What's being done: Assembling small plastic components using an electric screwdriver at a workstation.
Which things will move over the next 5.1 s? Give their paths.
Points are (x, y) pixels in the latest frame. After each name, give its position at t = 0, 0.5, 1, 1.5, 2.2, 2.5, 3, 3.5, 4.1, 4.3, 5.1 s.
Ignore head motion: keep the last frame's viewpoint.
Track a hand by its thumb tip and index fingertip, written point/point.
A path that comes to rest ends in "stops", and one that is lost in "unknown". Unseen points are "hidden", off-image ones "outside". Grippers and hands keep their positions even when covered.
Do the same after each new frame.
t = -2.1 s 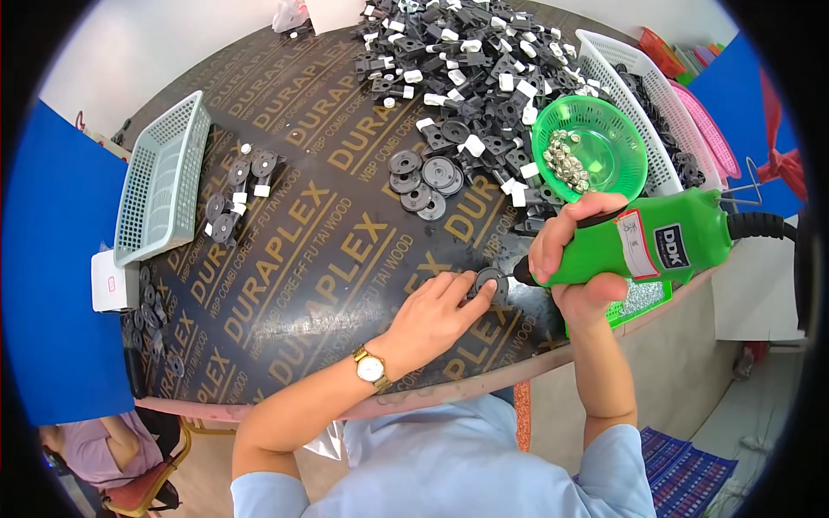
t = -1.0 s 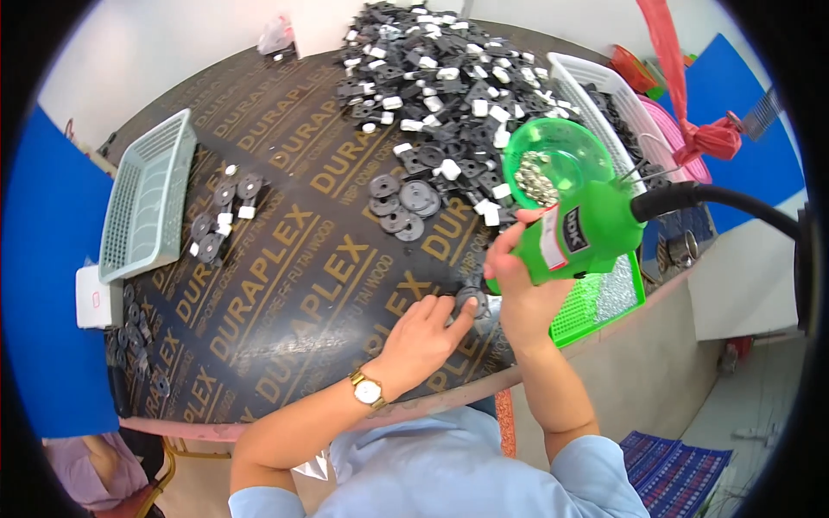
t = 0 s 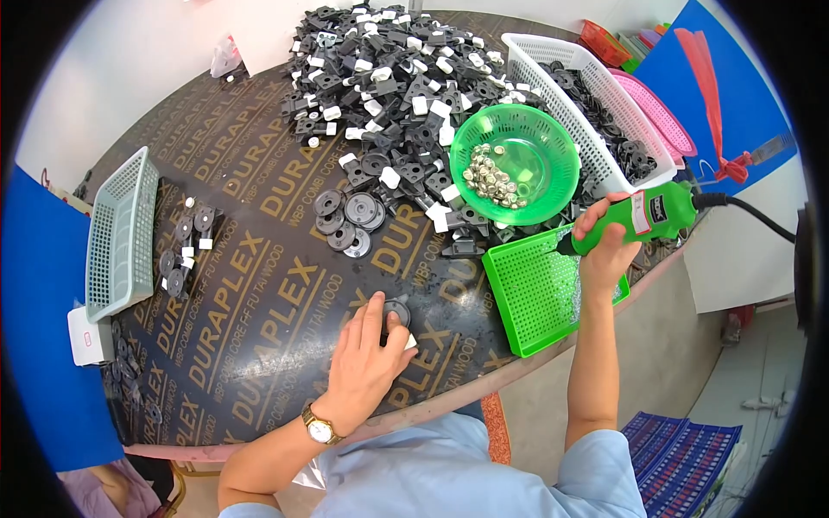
green electric screwdriver: (632, 219) (603, 251) (474, 257) (452, 229) (634, 214) (635, 213) (644, 232) (492, 296) (480, 280) (626, 263) (635, 209)
black disc assembly with white tab: (395, 317) (403, 313) (405, 313) (408, 312) (402, 318) (403, 319) (407, 317) (407, 318) (409, 321) (351, 343) hidden
left hand: (406, 352)/(396, 323) (412, 348)/(400, 314) (414, 348)/(402, 312) (418, 346)/(406, 315) (403, 346)/(400, 319) (404, 344)/(399, 320) (406, 343)/(405, 323) (406, 342)/(406, 323) (416, 350)/(409, 332) (356, 373)/(345, 357) (277, 428)/(279, 428)
right hand: (622, 228)/(611, 194) (626, 281)/(572, 201) (431, 325)/(419, 224) (360, 279)/(403, 220) (632, 222)/(616, 187) (632, 220)/(615, 188) (667, 247)/(622, 188) (495, 366)/(449, 247) (433, 335)/(442, 241) (634, 295)/(596, 211) (636, 218)/(618, 182)

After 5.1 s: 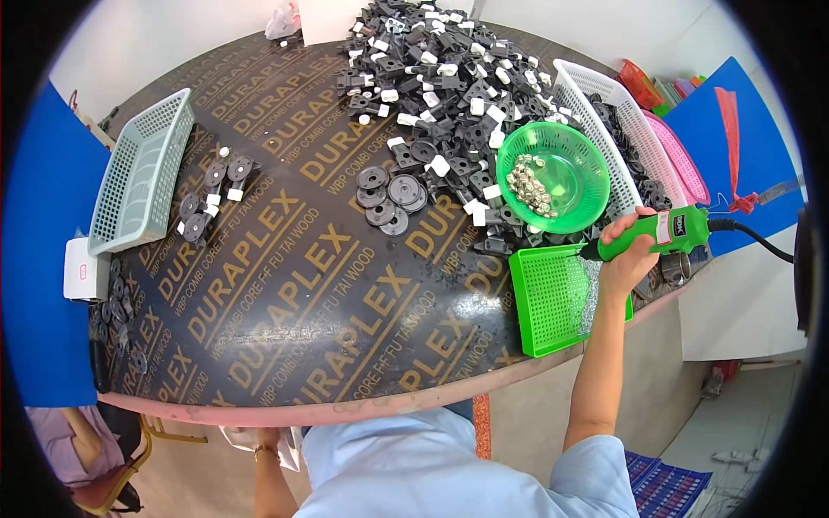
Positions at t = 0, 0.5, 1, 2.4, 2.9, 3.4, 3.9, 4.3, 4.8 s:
green electric screwdriver: (652, 233) (650, 226) (645, 228) (615, 279) (561, 321) (557, 324) (572, 330) (568, 332) (542, 321)
black disc assembly with white tab: (197, 227) (197, 227) (192, 222) (415, 335) (426, 327) stops
left hand: (258, 404)/(259, 405) (140, 425)/(141, 425) (228, 240)/(208, 206) (389, 371)/(404, 345) (412, 354)/(421, 335) (409, 353)/(415, 336) (424, 349)/(420, 335) (421, 352)/(421, 331) (424, 351)/(422, 305)
right hand: (653, 240)/(638, 207) (650, 230)/(636, 205) (641, 232)/(631, 205) (640, 327)/(583, 235) (565, 397)/(515, 274) (557, 404)/(515, 279) (584, 417)/(526, 294) (583, 417)/(519, 293) (526, 402)/(492, 285)

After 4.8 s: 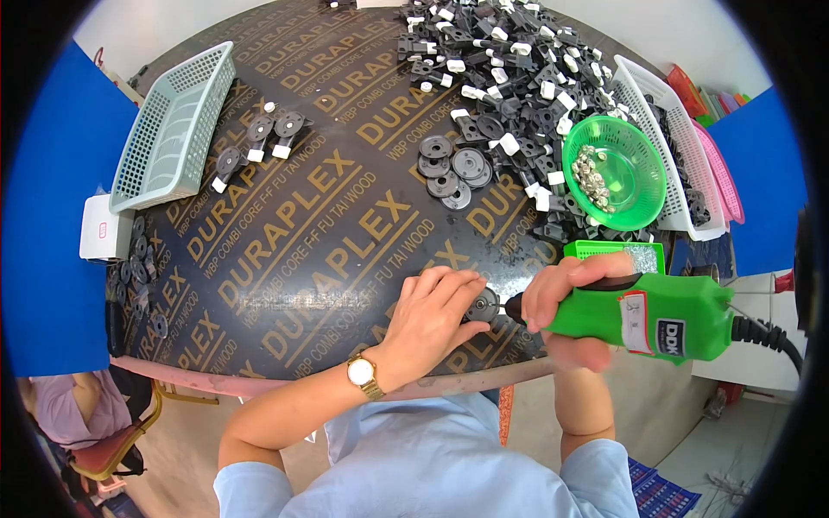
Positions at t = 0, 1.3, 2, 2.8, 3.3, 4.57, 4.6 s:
green electric screwdriver: (624, 315) (700, 253) (661, 289) (617, 290) (593, 264) (700, 279) (699, 279)
black disc assembly with white tab: (483, 304) (466, 306) (471, 299) (474, 301) (474, 300) (467, 286) (466, 286)
left hand: (478, 331)/(485, 284) (443, 319)/(482, 292) (476, 320)/(479, 266) (477, 319)/(481, 266) (479, 321)/(480, 266) (452, 312)/(484, 290) (452, 311)/(484, 290)
right hand: (601, 390)/(579, 274) (702, 254)/(690, 227) (687, 349)/(647, 239) (599, 367)/(570, 238) (510, 303)/(531, 222) (703, 288)/(693, 253) (703, 288)/(693, 253)

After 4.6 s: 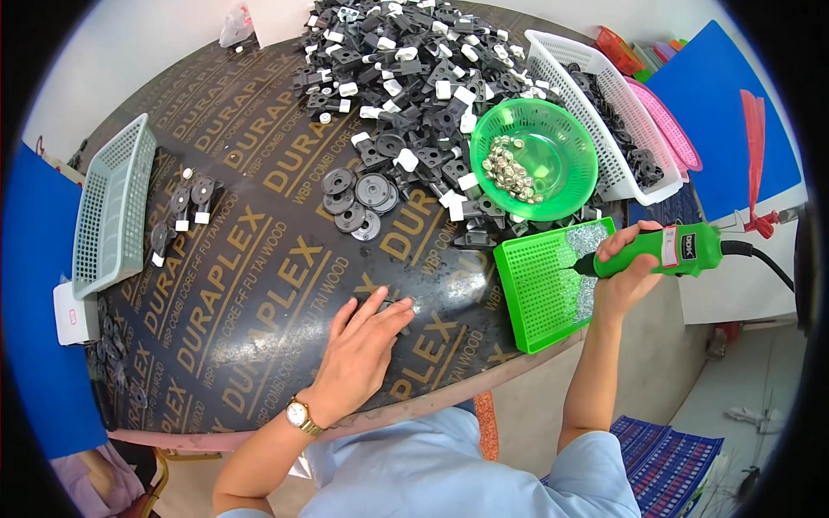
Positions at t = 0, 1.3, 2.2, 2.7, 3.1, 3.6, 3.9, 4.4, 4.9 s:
green electric screwdriver: (653, 251) (490, 309) (658, 247) (654, 228) (647, 225) (653, 229) (682, 274) (636, 266) (523, 287)
black disc assembly with white tab: (392, 315) (395, 317) (276, 444) hidden hidden hidden hidden hidden hidden
black disc assembly with white tab: (202, 194) (202, 194) (202, 194) (202, 194) (202, 194) (202, 194) (202, 194) (358, 295) (392, 325)
left hand: (386, 341)/(409, 316) (400, 341)/(385, 295) (284, 452)/(286, 431) (278, 429)/(277, 432) (219, 446)/(218, 446) (204, 297)/(165, 255) (228, 241)/(193, 202) (337, 319)/(355, 284) (373, 358)/(401, 323)
right hand: (657, 263)/(641, 223) (462, 396)/(430, 256) (668, 279)/(642, 208) (662, 242)/(639, 197) (646, 241)/(631, 200) (655, 239)/(644, 199) (693, 290)/(675, 232) (672, 310)/(604, 210) (523, 377)/(454, 239)

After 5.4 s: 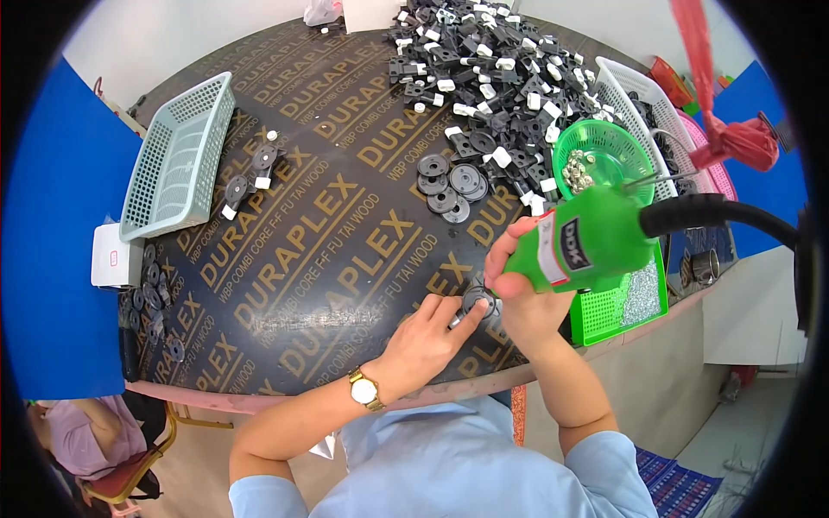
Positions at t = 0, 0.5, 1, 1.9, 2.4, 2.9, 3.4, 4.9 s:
green electric screwdriver: (574, 245) (694, 254) (695, 249) (690, 244) (704, 254) (623, 240) (606, 230) (692, 249)
black disc assembly with white tab: (478, 304) (477, 292) (486, 287) (487, 286) (498, 278) (495, 279) (498, 278) hidden
left hand: (450, 335)/(482, 303) (449, 334)/(479, 299) (471, 327)/(481, 289) (471, 327)/(485, 287) (482, 321)/(495, 280) (485, 319)/(499, 277) (489, 320)/(502, 280) unknown
right hand: (493, 288)/(519, 225) (694, 274)/(676, 221) (696, 260)/(683, 226) (685, 246)/(677, 220) (706, 264)/(686, 213) (615, 297)/(577, 198) (534, 256)/(553, 203) (701, 269)/(681, 225)

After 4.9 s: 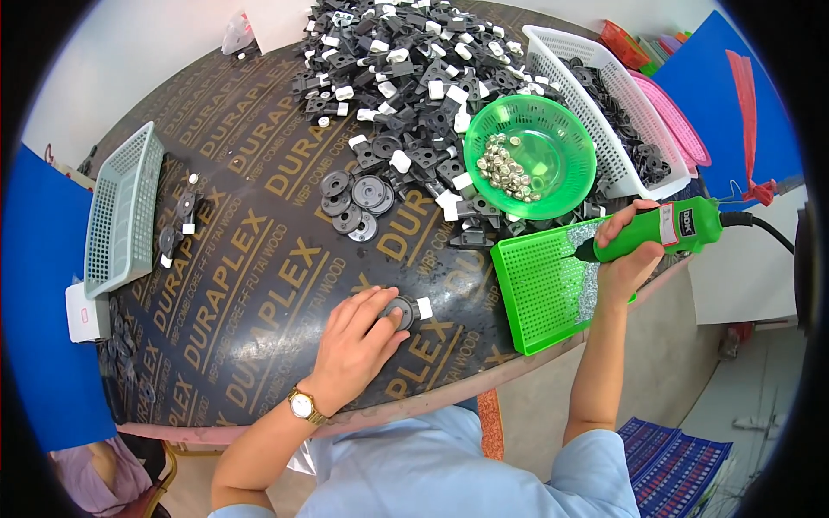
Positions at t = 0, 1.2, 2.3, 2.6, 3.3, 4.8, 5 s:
green electric screwdriver: (652, 231) (474, 289) (657, 247) (649, 250) (682, 279) (428, 299) (429, 290)
black disc assembly with white tab: (185, 206) (185, 206) (185, 206) (185, 206) (186, 204) (365, 313) (364, 313)
right hand: (663, 257)/(637, 202) (421, 362)/(422, 242) (656, 255)/(641, 211) (640, 264)/(634, 216) (687, 292)/(674, 238) (379, 387)/(371, 253) (379, 376)/(375, 247)

